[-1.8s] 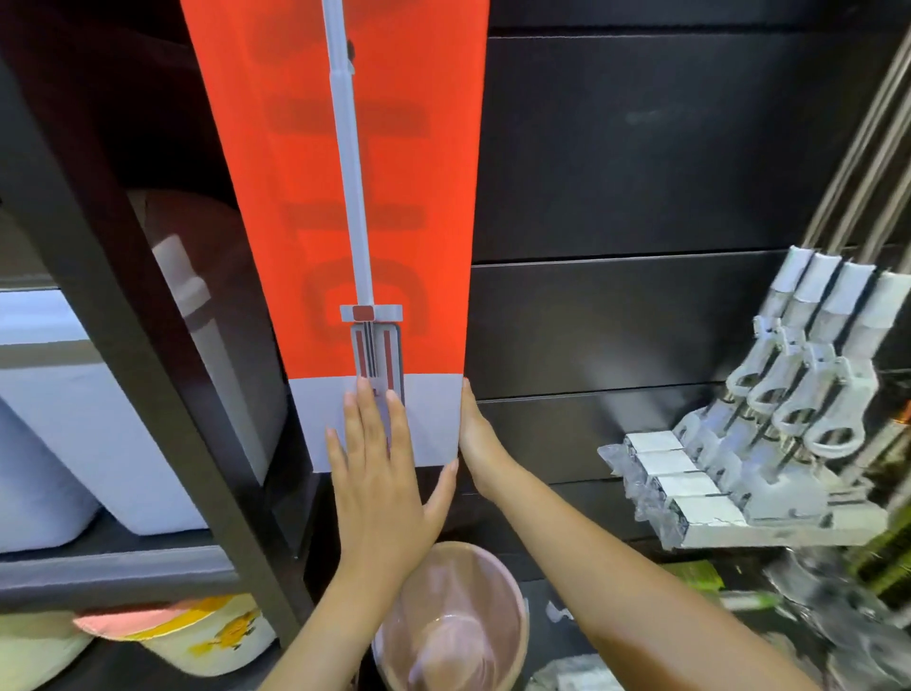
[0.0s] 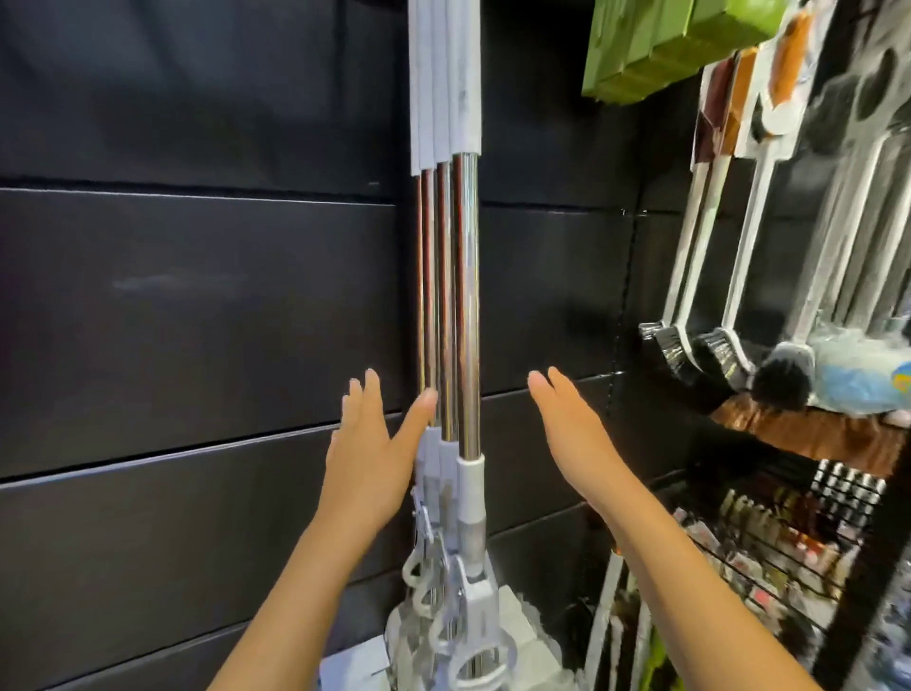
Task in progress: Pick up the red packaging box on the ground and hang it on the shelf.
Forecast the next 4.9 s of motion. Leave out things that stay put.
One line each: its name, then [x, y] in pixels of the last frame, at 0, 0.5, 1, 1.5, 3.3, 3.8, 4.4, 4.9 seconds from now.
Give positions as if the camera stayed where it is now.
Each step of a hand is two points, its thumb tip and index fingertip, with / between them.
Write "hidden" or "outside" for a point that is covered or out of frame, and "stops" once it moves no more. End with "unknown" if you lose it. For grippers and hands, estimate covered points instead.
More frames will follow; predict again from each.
bunch of white sponge mops with steel handles: [448, 413] [455, 389] [460, 368] [461, 358] [450, 471] [450, 471] [451, 531] [449, 531]

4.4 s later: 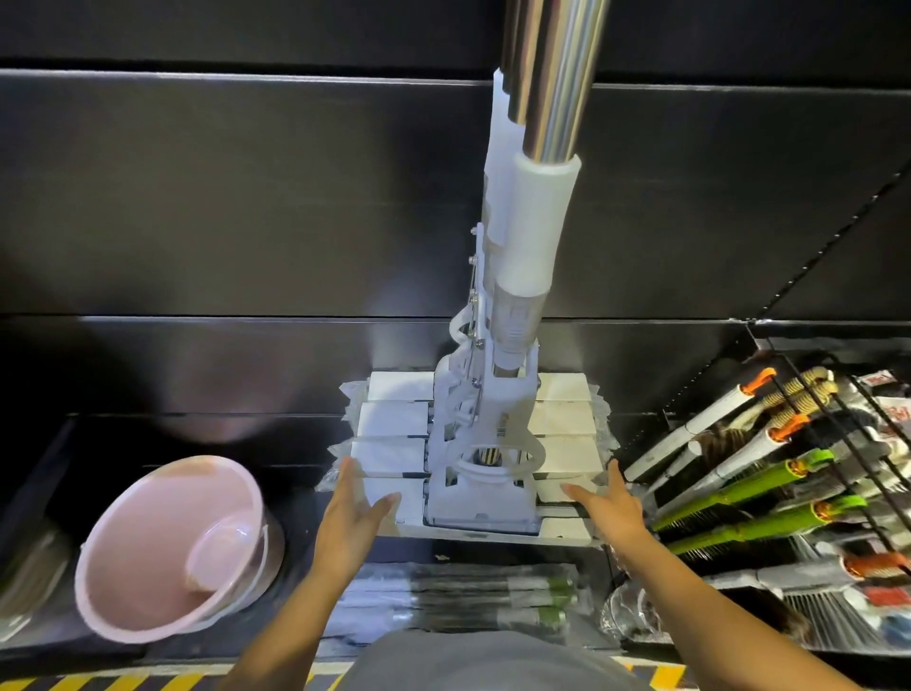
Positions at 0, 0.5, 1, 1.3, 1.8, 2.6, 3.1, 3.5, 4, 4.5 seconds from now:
bunch of white sponge mops with steel handles: [505, 299] [509, 297] [509, 293] [508, 301] [512, 307] [519, 313] [521, 318] [516, 314] [519, 306] [519, 306]
left hand: [394, 491]/[352, 449] [377, 497]/[356, 457] [391, 450]/[360, 422] [386, 444]/[364, 418] [387, 436]/[371, 408] [391, 408]/[378, 385] [394, 419]/[390, 399] [397, 412]/[368, 384] [397, 476]/[365, 439] [391, 504]/[361, 464]
right hand: [566, 483]/[613, 459] [561, 485]/[594, 466] [562, 445]/[590, 432] [545, 440]/[574, 433] [551, 431]/[575, 431] [553, 426]/[580, 399] [550, 441]/[570, 404] [562, 416]/[575, 398] [580, 489]/[605, 466] [583, 573]/[632, 569]

